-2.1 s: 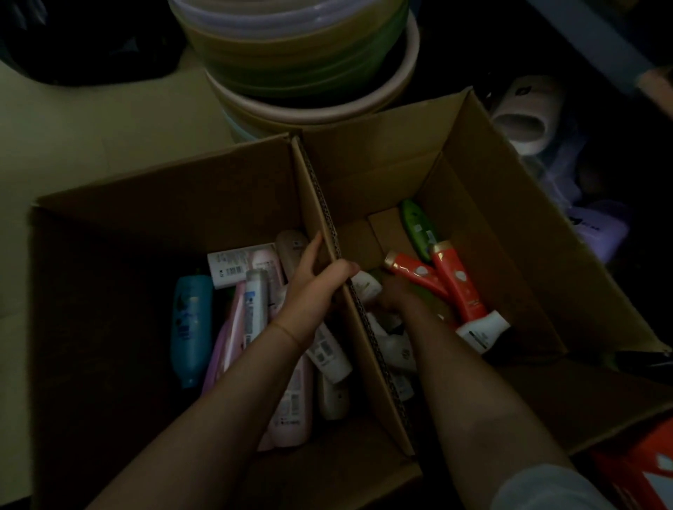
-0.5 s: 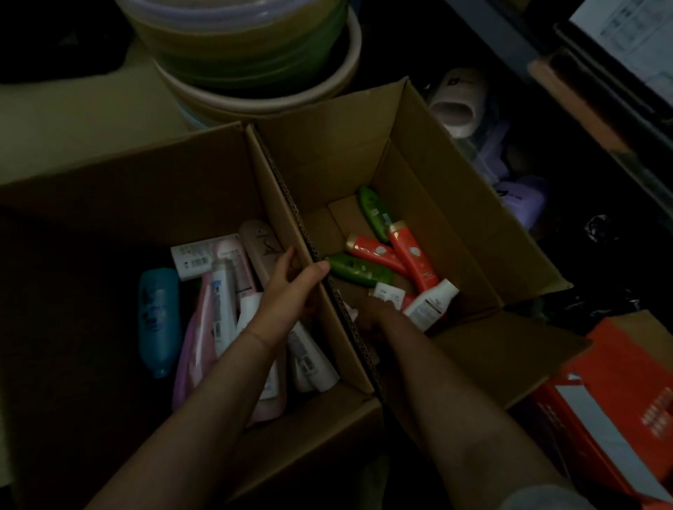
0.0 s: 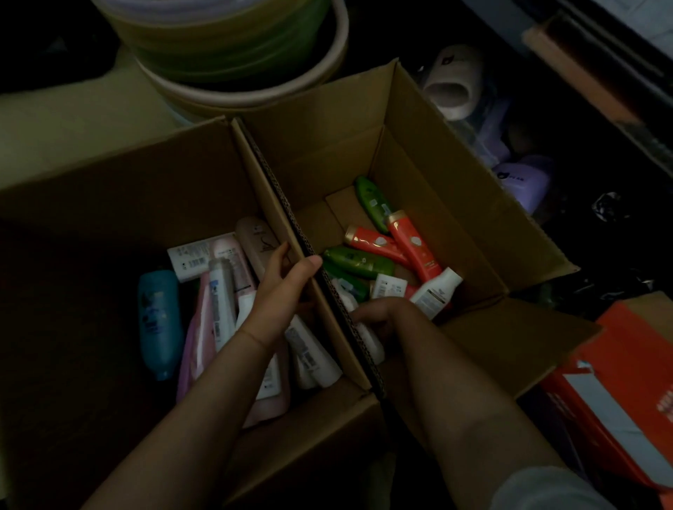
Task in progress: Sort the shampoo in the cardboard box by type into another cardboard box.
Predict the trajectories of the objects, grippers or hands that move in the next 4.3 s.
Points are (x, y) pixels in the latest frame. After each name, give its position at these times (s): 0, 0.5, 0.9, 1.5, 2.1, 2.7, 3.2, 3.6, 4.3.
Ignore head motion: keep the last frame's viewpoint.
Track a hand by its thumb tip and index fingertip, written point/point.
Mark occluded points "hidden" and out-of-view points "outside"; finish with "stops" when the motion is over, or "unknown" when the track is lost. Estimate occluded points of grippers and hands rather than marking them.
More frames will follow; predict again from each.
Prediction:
white shampoo bottle with orange print: (360, 324) (354, 316) (352, 301) (271, 223) (184, 337) stops
white shampoo bottle with printed label: hidden hidden (358, 323) (236, 233) (168, 325) stops
red shampoo bottle with gold cap: (415, 247) (415, 247) (415, 247) hidden hidden hidden (381, 288) (338, 149) (194, 287)
red shampoo bottle with gold cap: (377, 244) (377, 244) (377, 244) (377, 244) (377, 244) (368, 251) (371, 282) (373, 192) (249, 408)
left hand: (318, 257)/(306, 244) (308, 265)/(309, 254) (318, 255)/(302, 246) (203, 173)/(231, 177) (371, 209)/(361, 225) (389, 206)/(355, 237) (388, 207)/(353, 233) (342, 143)/(289, 123) (320, 209)/(273, 194)
right hand: (332, 330)/(346, 331) (330, 295)/(342, 315) (333, 282)/(333, 297) (221, 155)/(221, 189) (388, 212)/(387, 218) (362, 270)/(382, 247) (351, 265)/(354, 271) (369, 121)/(345, 148) (364, 190)/(354, 217)

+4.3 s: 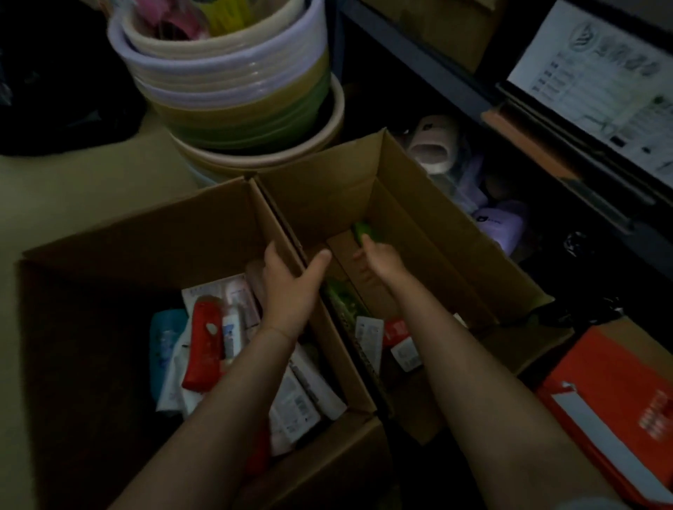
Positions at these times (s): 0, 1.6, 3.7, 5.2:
red shampoo bottle with gold cap: (396, 331) (396, 331) (396, 331) (369, 308)
dark green shampoo bottle: hidden (321, 298) (282, 275) (282, 275)
light green shampoo bottle: (343, 303) (334, 284) (252, 352) (252, 352)
white shampoo bottle with barcode label: (369, 343) (369, 343) (340, 317) (181, 313)
left hand: (326, 251)/(284, 239) (327, 260)/(302, 234) (342, 284)/(336, 302) (340, 265)/(340, 291)
right hand: (362, 233)/(353, 257) (324, 289)/(319, 297) (330, 310)/(338, 310) (361, 318)/(373, 306)

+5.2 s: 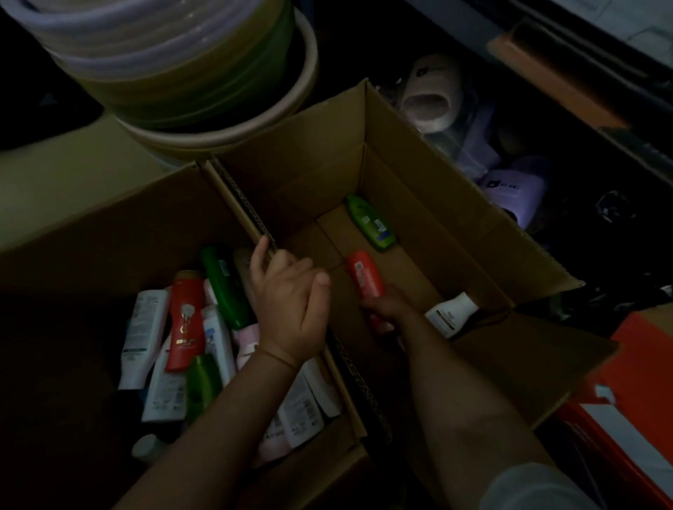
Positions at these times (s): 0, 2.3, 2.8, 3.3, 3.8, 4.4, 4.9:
red shampoo bottle with gold cap: (370, 289) (113, 353) stops
light green shampoo bottle: (370, 222) (370, 222) (366, 218) (364, 216) (382, 263) (348, 205) (222, 307)
white shampoo bottle with brown stripe: (449, 317) (391, 288) (261, 153) (292, 165) (286, 171) (278, 168) (99, 382)
left hand: (313, 264)/(320, 293) (362, 248)/(356, 254) (287, 155)/(283, 157) (313, 171)/(282, 173) (313, 172)/(282, 172) (309, 166)/(283, 173) (125, 282)/(134, 277)
right hand: (358, 305)/(373, 290) (400, 234)/(406, 247) (367, 180)/(350, 199) (371, 242)/(379, 221) (382, 274)/(395, 270) (334, 225)/(340, 204) (188, 225)/(190, 231)

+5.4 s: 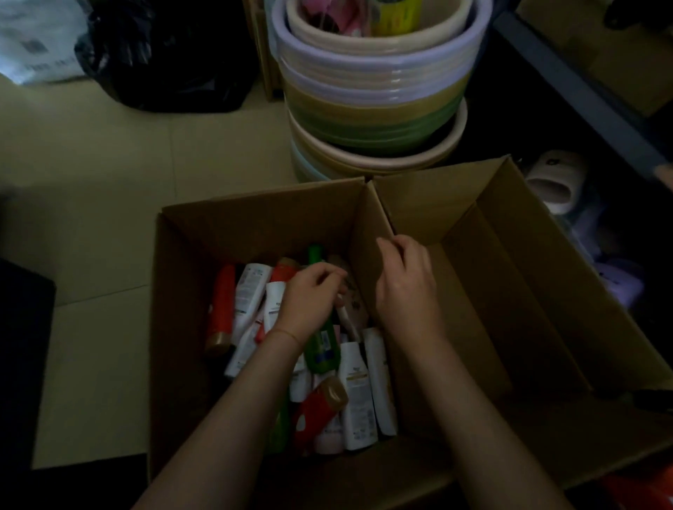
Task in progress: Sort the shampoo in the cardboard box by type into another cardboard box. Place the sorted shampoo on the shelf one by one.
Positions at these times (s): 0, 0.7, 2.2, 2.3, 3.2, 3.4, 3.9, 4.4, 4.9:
large open cardboard box: (294, 342) (294, 342) (291, 363) (292, 375) hidden hidden hidden hidden hidden
left hand: (335, 272)/(348, 275) (374, 230)/(363, 205) (145, 370)/(137, 386) (132, 386)/(124, 407) unknown
right hand: (389, 275)/(385, 239) (378, 270)/(376, 247) (394, 347)/(404, 356) (403, 361)/(414, 370) unknown

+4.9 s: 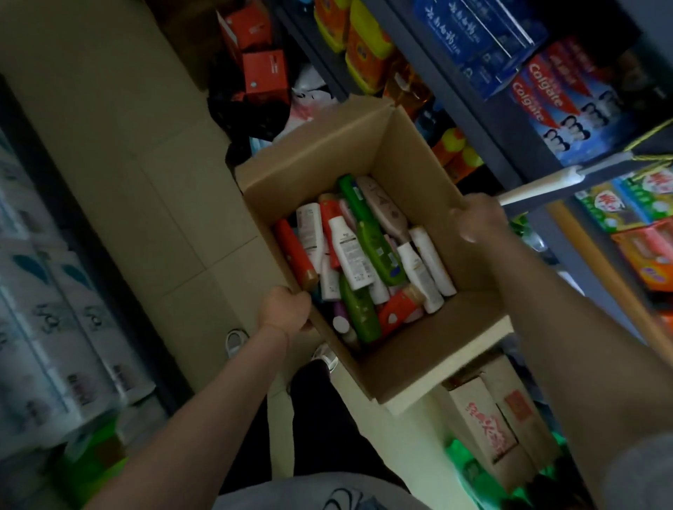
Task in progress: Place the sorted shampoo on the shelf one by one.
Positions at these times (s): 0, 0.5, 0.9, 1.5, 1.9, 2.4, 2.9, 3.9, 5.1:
light green shampoo bottle: (381, 252) (381, 252) (381, 252) (341, 136) (492, 109) hidden hidden hidden hidden
left hand: (307, 298)/(309, 309) (315, 271)/(297, 309) (331, 231)/(328, 246) (329, 213)/(314, 229) (369, 163)/(378, 185) unknown
right hand: (450, 210)/(458, 219) (396, 313)/(392, 319) (393, 266)/(396, 258) (358, 233)/(365, 235) (427, 181)/(396, 207) unknown

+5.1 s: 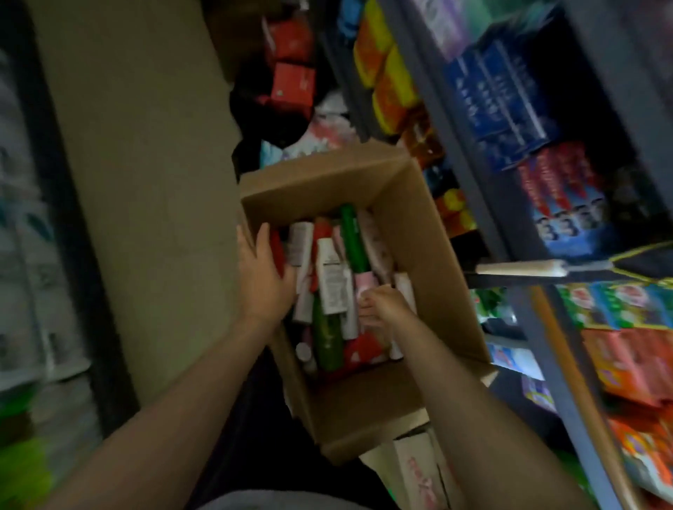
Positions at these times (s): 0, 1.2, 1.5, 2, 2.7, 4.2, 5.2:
dark green shampoo bottle: (353, 239) (352, 255) (401, 248) hidden hidden hidden hidden
left hand: (294, 260)/(263, 226) (289, 259)/(275, 228) (343, 273)/(323, 217) unknown
right hand: (364, 296)/(359, 298) (344, 272)/(350, 272) (411, 290)/(419, 284) unknown

